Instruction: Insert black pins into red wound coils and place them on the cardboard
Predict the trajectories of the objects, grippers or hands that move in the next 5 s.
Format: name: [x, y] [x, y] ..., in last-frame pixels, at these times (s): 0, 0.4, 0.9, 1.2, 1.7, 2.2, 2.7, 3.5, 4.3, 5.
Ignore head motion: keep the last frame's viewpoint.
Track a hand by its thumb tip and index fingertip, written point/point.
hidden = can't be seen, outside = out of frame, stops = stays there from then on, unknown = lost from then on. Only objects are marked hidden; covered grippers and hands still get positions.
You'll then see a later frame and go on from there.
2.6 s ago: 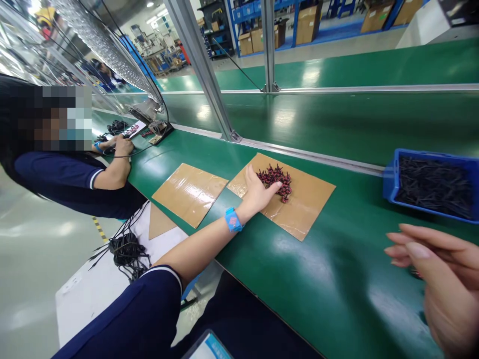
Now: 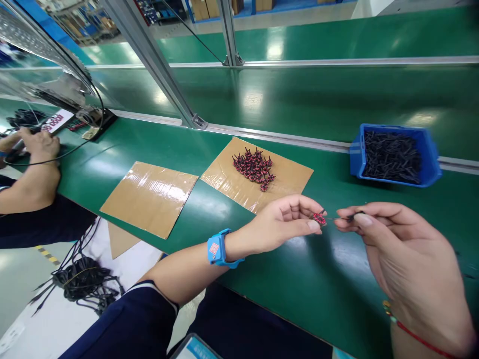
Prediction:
red wound coil: [319, 218] [319, 219] [318, 220] [318, 217] [314, 213] [315, 215] [321, 225] [319, 224] [321, 237] [322, 231]
small bunch of black pins: [352, 216] [346, 217] [334, 218] [333, 215] [326, 209] [329, 218] [338, 223] [332, 222] [333, 240] [331, 233]
left hand: [326, 229]/[323, 216] [325, 228]/[324, 216] [328, 230]/[320, 216] [324, 222]/[321, 213] [321, 221]/[315, 209] [320, 218]/[321, 210] [326, 221]/[323, 225] [321, 216]/[323, 223] [330, 226]/[327, 237] [330, 225]/[325, 230]
right hand: [353, 216]/[359, 212] [347, 218]/[351, 213] [336, 218]/[337, 214] [334, 220]/[333, 208] [342, 214]/[344, 209] [331, 219]/[330, 214] [346, 215]/[348, 213] [339, 223]/[333, 213] [343, 222]/[341, 214] [333, 228]/[329, 228]

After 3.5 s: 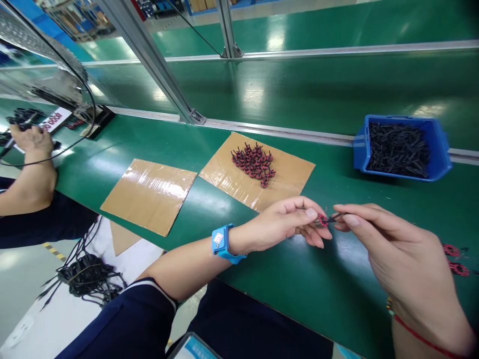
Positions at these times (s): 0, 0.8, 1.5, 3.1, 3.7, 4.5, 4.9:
red wound coil: [321, 220] [323, 233] [323, 227] hidden hidden hidden hidden
red wound coil: hidden hidden hidden hidden [357, 231] [323, 234] [319, 234]
small bunch of black pins: [335, 217] [336, 236] [334, 229] hidden hidden hidden hidden
left hand: [323, 212]/[325, 219] [332, 222]/[328, 233] [332, 221]/[327, 226] [396, 301]/[375, 263] [379, 249]/[360, 229] [332, 246]/[331, 234] [323, 246]/[325, 238]
right hand: [342, 218]/[335, 209] [346, 217]/[344, 209] [336, 224]/[331, 224] outside [376, 260]/[374, 248] [332, 248]/[330, 244] unknown

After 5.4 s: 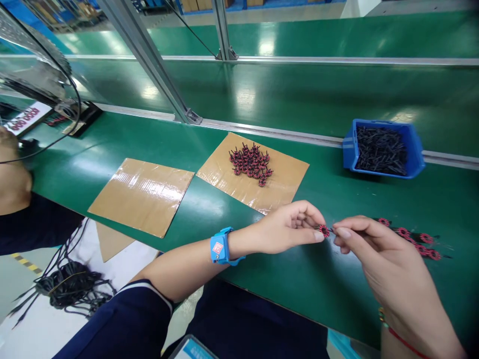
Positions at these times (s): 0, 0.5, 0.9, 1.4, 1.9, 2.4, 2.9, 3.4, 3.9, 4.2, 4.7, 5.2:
red wound coil: [324, 230] [327, 231] [330, 236] [327, 231] [324, 225] [316, 218] [316, 220] [314, 213] [318, 214] [319, 215] [320, 216] [314, 208]
small bunch of black pins: hidden hidden hidden hidden hidden hidden [383, 143] [377, 168] [345, 207] [343, 209] [334, 209] [342, 210]
left hand: [333, 241]/[324, 227] [336, 240]/[329, 227] [336, 244]/[333, 232] [338, 240]/[329, 227] [333, 229]/[325, 221] [328, 221]/[315, 215] [331, 226]/[316, 217] [321, 217]/[314, 211] [323, 214]/[323, 211] [325, 215]/[325, 213] [324, 216]/[325, 212] [318, 210]/[316, 206]
right hand: [338, 230]/[333, 230] [342, 230]/[341, 229] [333, 238]/[332, 237] [327, 232]/[329, 234] [334, 229]/[337, 232] [364, 149]/[370, 148] [385, 141]/[381, 144] [378, 166]/[380, 164] [348, 212]/[345, 207] [348, 212]/[345, 208] [338, 214]/[333, 208] [349, 215]/[347, 211]

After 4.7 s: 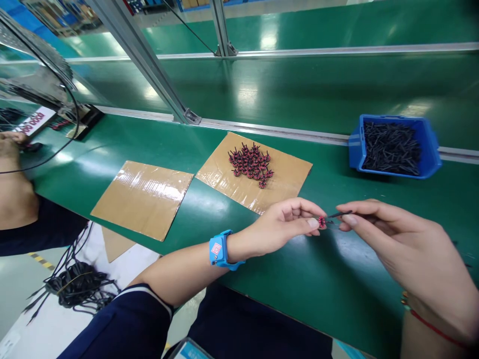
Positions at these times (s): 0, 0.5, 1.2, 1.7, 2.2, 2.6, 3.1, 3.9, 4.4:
red wound coil: [322, 223] [315, 214] [317, 215] [315, 215] [318, 223] [319, 222] [270, 201] [234, 180] [237, 177]
small bunch of black pins: [338, 214] [347, 216] [345, 216] [325, 214] [329, 221] [330, 220] hidden hidden hidden
left hand: [327, 223]/[328, 218] [321, 216]/[318, 211] [321, 216]/[319, 210] [322, 213]/[318, 214] [326, 217]/[321, 221] [325, 218]/[323, 219] [278, 207]/[277, 199] [240, 188]/[238, 177] [352, 241]/[351, 228]
right hand: [342, 219]/[337, 212] [355, 222]/[352, 216] [353, 223]/[350, 219] [360, 219]/[353, 214] [346, 219]/[345, 212] [351, 219]/[343, 198] [354, 199]/[347, 189] [303, 172]/[314, 179] [348, 167]/[356, 171]

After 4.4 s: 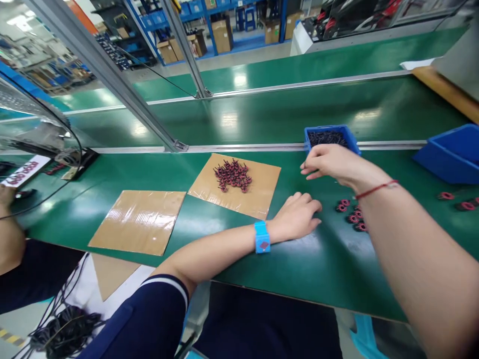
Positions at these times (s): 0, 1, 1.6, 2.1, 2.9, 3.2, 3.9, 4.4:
small bunch of black pins: hidden hidden [314, 167] [301, 195] [295, 198] [297, 198] [297, 200] [293, 200]
left hand: [320, 222]/[319, 213] [290, 208]/[292, 199] [285, 209]/[280, 203] [285, 211]/[284, 205] [285, 209]/[284, 203] [282, 206]/[284, 204] stops
right hand: [302, 166]/[305, 167] [316, 143]/[321, 144] [313, 164]/[318, 165] [302, 195]/[305, 192] [297, 199]/[297, 193] stops

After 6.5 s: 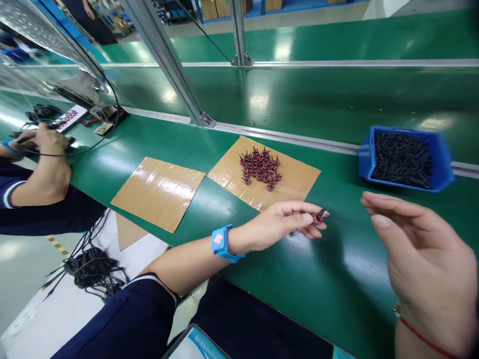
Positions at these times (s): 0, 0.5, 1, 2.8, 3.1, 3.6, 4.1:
red wound coil: [317, 217] [254, 189] [254, 182] stops
small bunch of black pins: hidden hidden hidden [408, 149] [354, 206] [349, 217] [342, 218]
left hand: [319, 219]/[324, 214] [255, 194]/[257, 190] [287, 228]/[294, 205] [326, 225]/[318, 212] [327, 217]/[319, 207] [331, 222]/[321, 212] [329, 222]/[321, 212]

